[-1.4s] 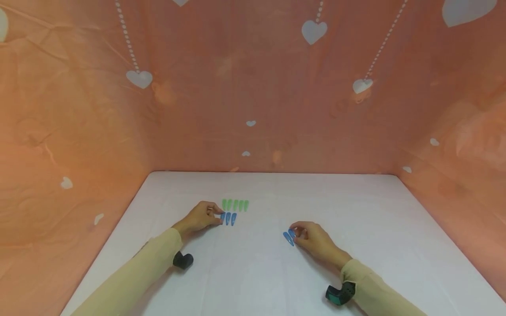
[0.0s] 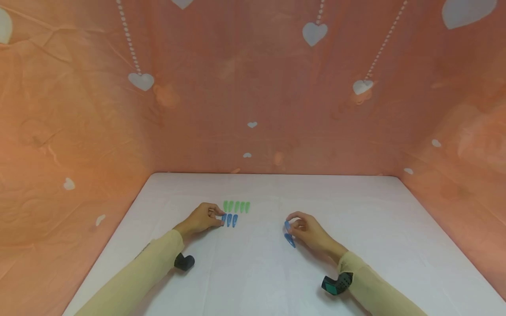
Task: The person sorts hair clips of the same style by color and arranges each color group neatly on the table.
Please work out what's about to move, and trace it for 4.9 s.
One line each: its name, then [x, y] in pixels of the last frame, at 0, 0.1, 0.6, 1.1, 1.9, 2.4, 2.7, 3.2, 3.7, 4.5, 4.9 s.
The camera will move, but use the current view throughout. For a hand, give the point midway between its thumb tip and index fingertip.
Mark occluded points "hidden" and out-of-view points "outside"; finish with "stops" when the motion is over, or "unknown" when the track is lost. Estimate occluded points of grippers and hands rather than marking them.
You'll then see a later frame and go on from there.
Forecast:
blue hair clip: [287, 226] [285, 225] [278, 221] [265, 219] [253, 218] [248, 218] [244, 219] stops
right hand: [284, 227] [283, 226] [275, 221] [263, 219] [250, 219] [245, 218] [241, 219] stops

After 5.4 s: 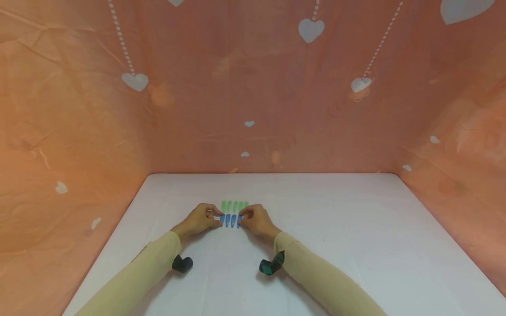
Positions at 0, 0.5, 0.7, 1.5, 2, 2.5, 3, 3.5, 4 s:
blue hair clip: [287, 237] [287, 237] [287, 237] [287, 237] [288, 238] [285, 235] [274, 228] [262, 220] [254, 218]
right hand: [236, 219] [239, 215] [245, 212] [276, 224] [284, 236] [280, 237] [271, 228] [259, 221] [251, 218]

